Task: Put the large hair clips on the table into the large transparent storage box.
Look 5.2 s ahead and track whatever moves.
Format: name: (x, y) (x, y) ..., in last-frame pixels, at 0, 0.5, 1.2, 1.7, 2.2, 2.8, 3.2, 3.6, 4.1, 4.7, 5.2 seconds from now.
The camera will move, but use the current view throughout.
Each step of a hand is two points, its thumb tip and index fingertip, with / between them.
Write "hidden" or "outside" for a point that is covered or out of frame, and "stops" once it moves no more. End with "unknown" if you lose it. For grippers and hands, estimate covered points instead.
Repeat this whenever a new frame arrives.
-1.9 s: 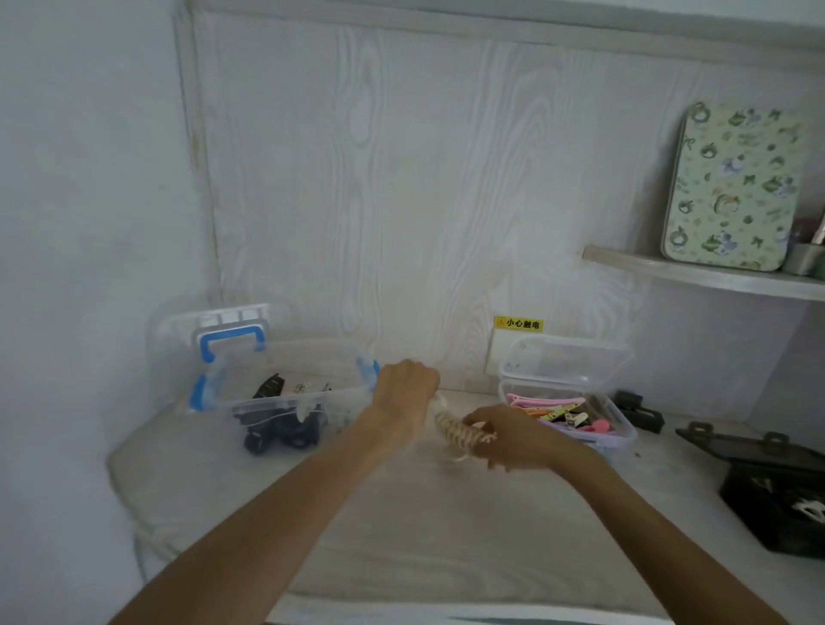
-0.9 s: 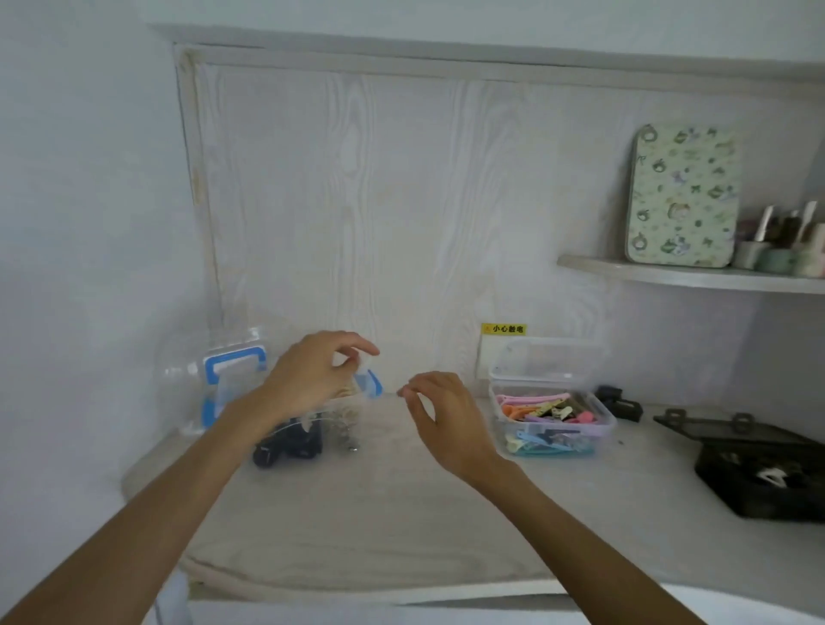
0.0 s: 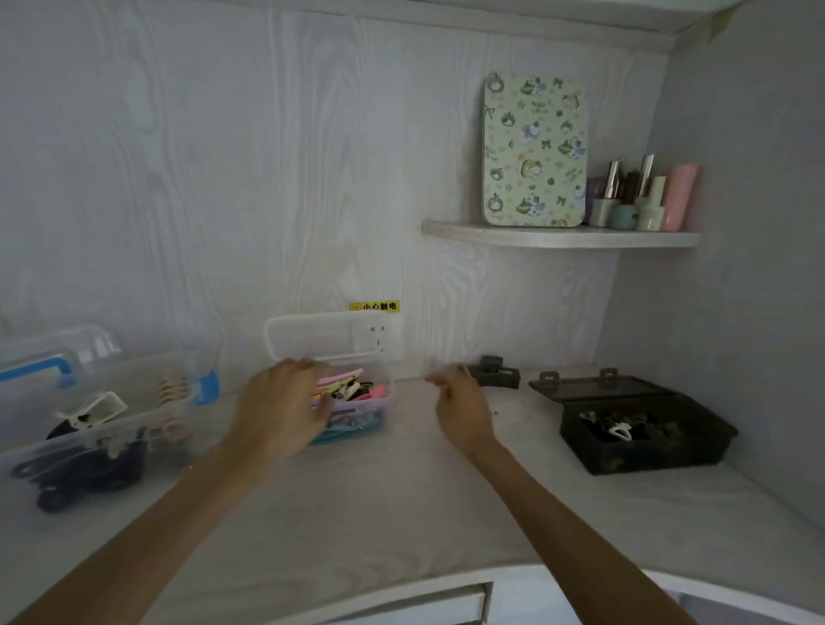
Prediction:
dark claw hair clip: (494, 374) (488, 369) (426, 402) (128, 357) (134, 380) (141, 405) (141, 405) hidden hidden hidden hidden
tan claw hair clip: hidden hidden (303, 423) (138, 436) outside outside outside hidden hidden hidden hidden
transparent lid with blue handle: (32, 370) (32, 370) (32, 370) (32, 370) (32, 370) (70, 377) (14, 259) (85, 366) (103, 396) (122, 388) (118, 393)
left hand: (328, 387)/(338, 369) (479, 404)/(467, 361) (338, 427)/(350, 407) (38, 405)/(34, 418) (7, 399)/(38, 360) outside outside outside outside (17, 377)/(33, 379) (5, 373)/(2, 383)
right hand: (448, 394)/(427, 380) (495, 398)/(494, 359) (448, 400)/(433, 392) (136, 359)/(122, 349) (110, 393)/(146, 417) (188, 389)/(199, 374) (150, 318)/(190, 289) (169, 348)/(185, 329) (161, 381)/(186, 380) (183, 363)/(204, 382) (178, 361)/(186, 361)

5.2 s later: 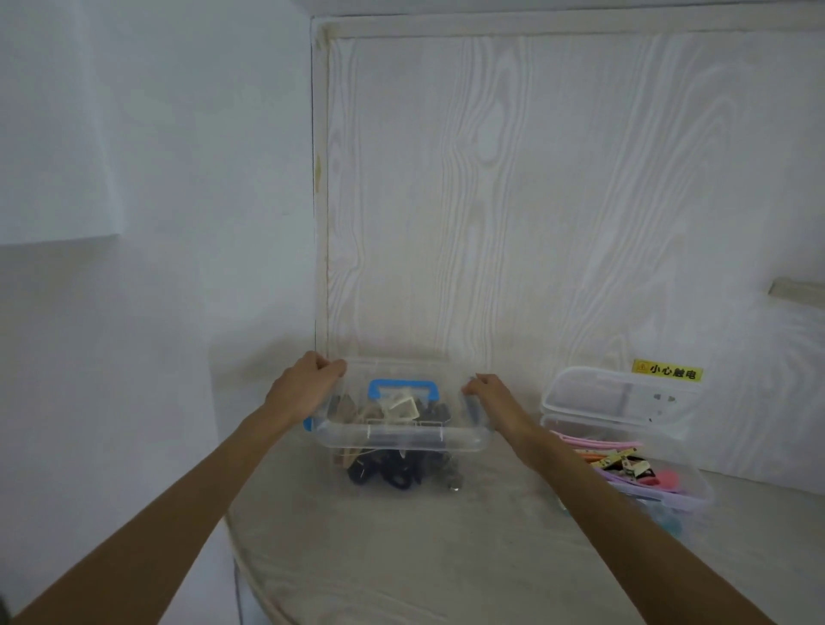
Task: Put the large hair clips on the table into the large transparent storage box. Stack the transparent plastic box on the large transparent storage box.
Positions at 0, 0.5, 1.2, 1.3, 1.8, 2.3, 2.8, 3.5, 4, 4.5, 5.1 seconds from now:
large transparent storage box with blue latches: (398, 447) (398, 447) (401, 480) (401, 478) (395, 473) (372, 429) (353, 407) stops
transparent lid with blue handle: (401, 399) (405, 412) (405, 418) (404, 418) (395, 416) (374, 384) (356, 365) (357, 372) stops
small transparent box of colorful clips: (628, 474) (628, 474) (628, 474) (628, 474) (628, 474) (628, 474) (628, 474) (617, 480) stops
left hand: (340, 363)/(330, 369) (348, 376)/(336, 387) (344, 422)/(339, 434) (340, 418)/(330, 423) (319, 418)/(317, 436) (351, 412)/(345, 386) (326, 385)/(315, 367) (628, 404)/(618, 334) (619, 510)/(618, 491) (600, 492)/(612, 456) (607, 500)/(614, 480)
right hand: (465, 386)/(463, 385) (460, 385)/(466, 405) (454, 438)/(463, 448) (459, 431)/(475, 437) (468, 414)/(468, 429) (425, 394)/(443, 395) (400, 373)/(424, 375) (655, 422)/(671, 362) (667, 531)/(653, 487) (671, 524)/(649, 478) (665, 521)/(662, 482)

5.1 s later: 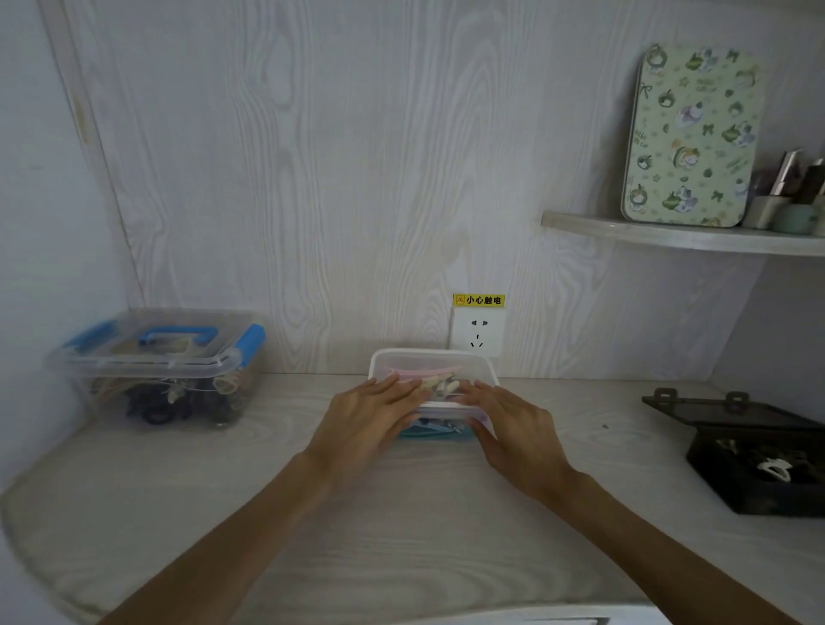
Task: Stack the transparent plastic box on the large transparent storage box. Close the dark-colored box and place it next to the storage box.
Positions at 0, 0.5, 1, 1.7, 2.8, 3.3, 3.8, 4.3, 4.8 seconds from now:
small transparent box of colorful clips: (433, 398) (434, 397) (432, 380) (413, 367) (162, 309) (146, 308) stops
dark translucent hinged box: (763, 464) (763, 464) (763, 464) (763, 464) (763, 464) (763, 464) (772, 469) (585, 440) (390, 431)
left hand: (416, 416)/(428, 398) (416, 413)/(426, 397) (414, 392)/(425, 372) (356, 341)/(356, 368) (102, 303)/(118, 280) (329, 371)/(341, 346) (714, 445)/(706, 459) (532, 429)/(525, 431) (350, 390)/(352, 402)
right hand: (469, 422)/(465, 391) (473, 421)/(464, 390) (465, 401)/(459, 372) (459, 360)/(452, 367) (191, 286)/(206, 307) (437, 371)/(423, 379) outside (677, 435)/(682, 424) (440, 402)/(455, 397)

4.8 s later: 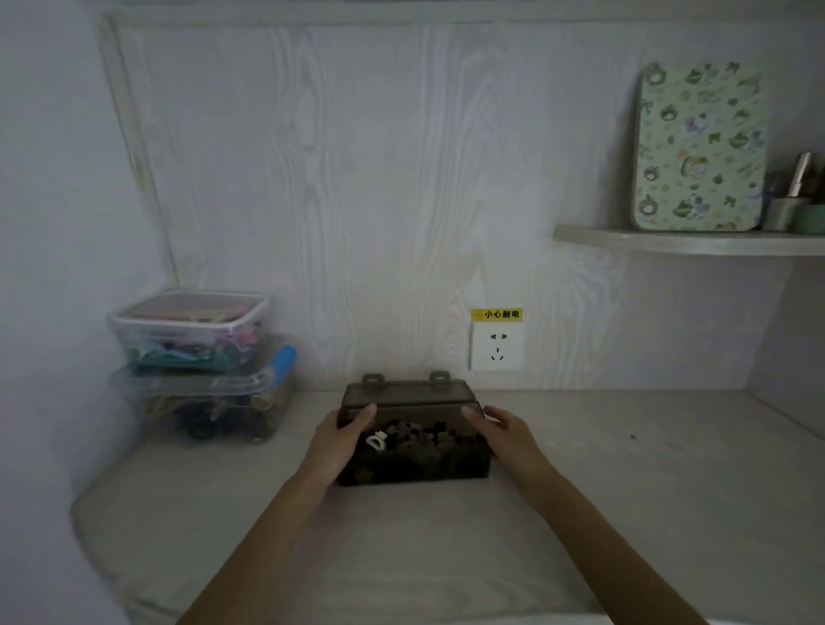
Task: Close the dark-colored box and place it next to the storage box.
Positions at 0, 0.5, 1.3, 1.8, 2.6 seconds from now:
dark translucent hinged box: (415, 443) (443, 452) (436, 466) (434, 464) (328, 327)
left hand: (375, 403)/(377, 415) (373, 395)/(381, 421) (401, 499)/(412, 434) (392, 496)/(410, 452) (265, 336)/(264, 326)
right hand: (460, 413)/(477, 409) (490, 391)/(479, 420) (482, 508)/(459, 430) (469, 506)/(456, 444) (389, 323)/(383, 334)

